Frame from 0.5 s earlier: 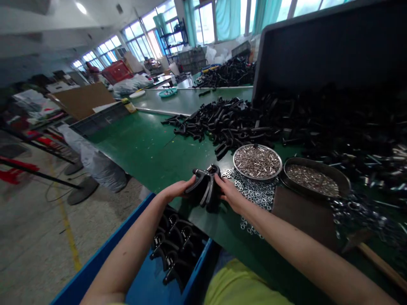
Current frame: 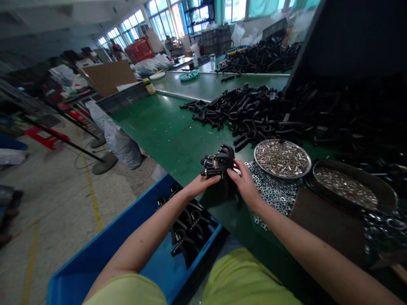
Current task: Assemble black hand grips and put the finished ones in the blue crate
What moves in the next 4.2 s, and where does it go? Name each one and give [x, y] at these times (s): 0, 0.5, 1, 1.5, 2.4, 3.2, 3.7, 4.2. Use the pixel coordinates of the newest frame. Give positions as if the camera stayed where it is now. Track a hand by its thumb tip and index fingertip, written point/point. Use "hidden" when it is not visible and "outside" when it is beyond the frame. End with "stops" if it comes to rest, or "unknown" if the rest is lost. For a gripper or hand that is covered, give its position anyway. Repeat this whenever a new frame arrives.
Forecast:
stack of black hand grips: [218, 166] [225, 189] [227, 191] [229, 192] [127, 238] hidden hidden hidden
left hand: [221, 178]/[224, 175] [233, 220]/[235, 204] [240, 223]/[240, 205] [234, 194]/[236, 193] [131, 231]/[133, 232] unknown
right hand: [228, 174]/[230, 161] [225, 202]/[243, 169] [229, 209]/[245, 173] [228, 210]/[245, 175] [206, 219]/[202, 197] [204, 224]/[203, 198] [232, 237]/[226, 221] outside/[390, 217]

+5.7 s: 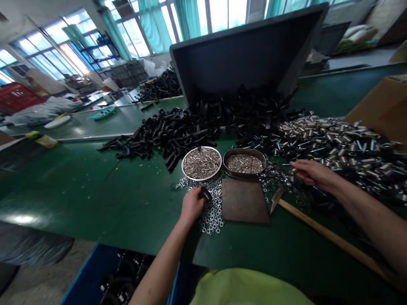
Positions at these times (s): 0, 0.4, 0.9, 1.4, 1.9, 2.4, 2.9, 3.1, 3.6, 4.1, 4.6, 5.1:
black grip handle with adjuster slot: [203, 196] [211, 194] [218, 215] [228, 226] [226, 220] [238, 233] [239, 231] [239, 230] [240, 230] [248, 228] [246, 224] [249, 223]
small silver spring: [292, 166] [291, 175] [288, 180] [269, 198] [252, 214] [247, 214] [248, 214] [247, 213] [247, 213] [255, 216] [251, 206] hidden
left hand: [202, 197]/[206, 195] [206, 196]/[208, 197] [231, 208]/[227, 203] [244, 220]/[239, 213] [246, 223]/[243, 216] [253, 224]/[245, 222] [253, 222]/[246, 223] [254, 222]/[247, 219] [254, 223]/[247, 222] [262, 233]/[254, 231] [246, 209]/[253, 221] [253, 218]/[252, 227]
right hand: [289, 162]/[297, 171] [289, 175]/[294, 176] [291, 178]/[289, 177] [271, 201]/[271, 197] [248, 218]/[249, 210] [247, 218]/[244, 209] [249, 218]/[243, 214] [249, 216]/[245, 211] [249, 216]/[244, 211] [277, 204]/[275, 201] [269, 205]/[267, 209] [259, 199]/[255, 202]

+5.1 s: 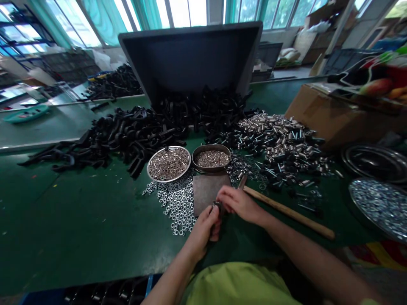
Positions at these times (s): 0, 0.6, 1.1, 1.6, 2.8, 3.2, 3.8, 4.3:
black grip handle with adjuster slot: [216, 212] [198, 218] [202, 213] [195, 211] [208, 200] stops
small silver spring: hidden hidden [195, 193] [186, 192] [212, 189] stops
adjusting screw with black knob: hidden [249, 157] [208, 203] [202, 202] hidden hidden hidden hidden
left hand: [218, 206]/[220, 215] [195, 197]/[197, 205] [199, 198]/[202, 203] [193, 198]/[195, 200] [216, 211]/[206, 195] [215, 211]/[207, 195] [217, 210]/[206, 194] [217, 211]/[210, 190]
right hand: [225, 188]/[221, 191] [248, 161]/[244, 158] [208, 202]/[206, 202] [204, 205]/[202, 197] [178, 165]/[176, 166] [208, 183]/[208, 186] [205, 191]/[208, 195] [207, 159]/[209, 161]

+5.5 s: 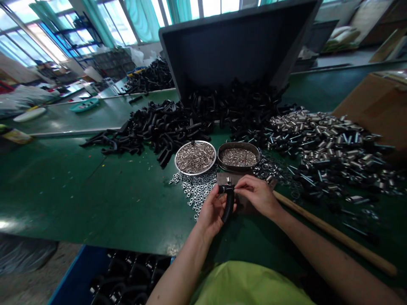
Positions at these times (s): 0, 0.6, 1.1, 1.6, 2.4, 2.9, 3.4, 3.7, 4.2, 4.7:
black grip handle with adjuster slot: [229, 202] [233, 199] [234, 200] [234, 199] [243, 198] [250, 215] [243, 213] [238, 222] stops
black hooked grip handle: hidden hidden hidden hidden [160, 159] [164, 154] [171, 191] [215, 200] [219, 204] [220, 205]
wooden-handled hammer: [322, 225] [321, 222] [321, 220] [292, 210] [310, 219] stops
small silver spring: [229, 180] [236, 187] [241, 191] [241, 191] [248, 183] [249, 192] [239, 189] [234, 189] [233, 193] [236, 195]
adjusting screw with black knob: [221, 189] [230, 198] [237, 206] [237, 205] [255, 201] hidden hidden hidden [249, 209] hidden
left hand: [218, 185]/[228, 189] [243, 210]/[236, 191] [241, 212]/[232, 196] [242, 213]/[233, 195] [251, 209]/[239, 192] [169, 158]/[167, 155] [180, 189]/[180, 179] [240, 217]/[228, 200] [239, 210]/[230, 197] [240, 217]/[222, 186]
right hand: [235, 188]/[235, 192] [239, 192]/[236, 189] [294, 205]/[295, 204] [272, 197]/[258, 185] [253, 199]/[247, 185] [247, 199]/[244, 197] [244, 196]/[237, 194] [238, 198]/[231, 199] [239, 211]/[232, 203] [229, 199]/[230, 204]

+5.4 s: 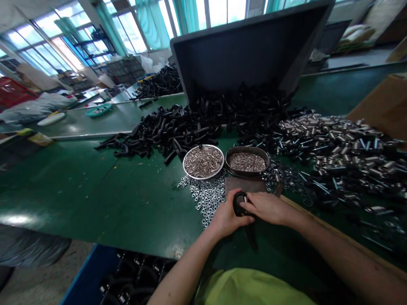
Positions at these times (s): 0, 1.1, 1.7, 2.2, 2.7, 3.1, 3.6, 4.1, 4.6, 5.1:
black grip handle with adjuster slot: [249, 226] [246, 224] [247, 222] [249, 224] [248, 224] [248, 223] [247, 221] [234, 210] stops
black hooked grip handle: [237, 205] [229, 217] [231, 211] [233, 207] [231, 207] [231, 212] [231, 205] [251, 215] [251, 219] [251, 219]
wooden-handled hammer: [308, 214] [308, 214] [308, 214] [308, 214] [322, 222] [300, 225] [332, 239] [305, 219] [282, 202] hidden
adjusting screw with black knob: hidden [254, 210] [254, 209] [257, 210] [257, 209] [257, 210] [256, 208] [231, 197] stops
left hand: [253, 221]/[242, 192] [196, 166]/[194, 170] [237, 203]/[237, 202] [240, 208]/[242, 209] [235, 216]/[242, 206] [234, 219]/[234, 209] [232, 215]/[241, 204] [256, 226]/[251, 210] [237, 184]/[239, 179] [239, 162]/[240, 161]
right hand: [243, 204]/[248, 208] [223, 168]/[221, 170] [240, 186]/[241, 189] [271, 200]/[271, 195] [295, 204]/[284, 192] [273, 210]/[260, 195] [303, 223]/[287, 207] [256, 171]/[252, 171] [243, 162]/[244, 164] [254, 183]/[254, 183]

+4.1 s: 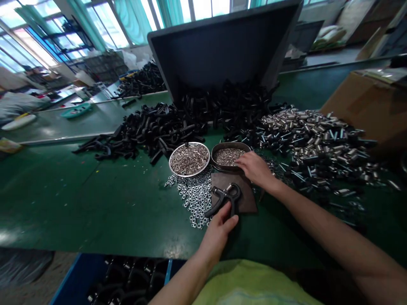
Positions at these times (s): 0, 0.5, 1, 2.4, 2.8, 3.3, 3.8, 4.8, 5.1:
black grip handle with adjuster slot: [218, 203] [218, 203] [218, 203] [222, 197] [223, 195] hidden hidden [217, 194] [217, 194]
wooden-handled hammer: [280, 204] [261, 191] hidden hidden hidden hidden hidden [266, 197] [265, 197]
left hand: [237, 216]/[234, 202] [220, 178]/[222, 173] [224, 157]/[225, 156] [228, 196]/[228, 197] [227, 196]/[228, 195] [228, 195]/[227, 191] [228, 195]/[227, 191] [220, 209]/[229, 196] [220, 209]/[229, 195]
right hand: [238, 164]/[235, 165] [227, 157]/[228, 158] [237, 176]/[236, 176] [231, 184]/[230, 184] [232, 186]/[232, 185] [228, 184]/[230, 183] [228, 184]/[228, 183] [259, 192]/[249, 181] [259, 193]/[250, 180]

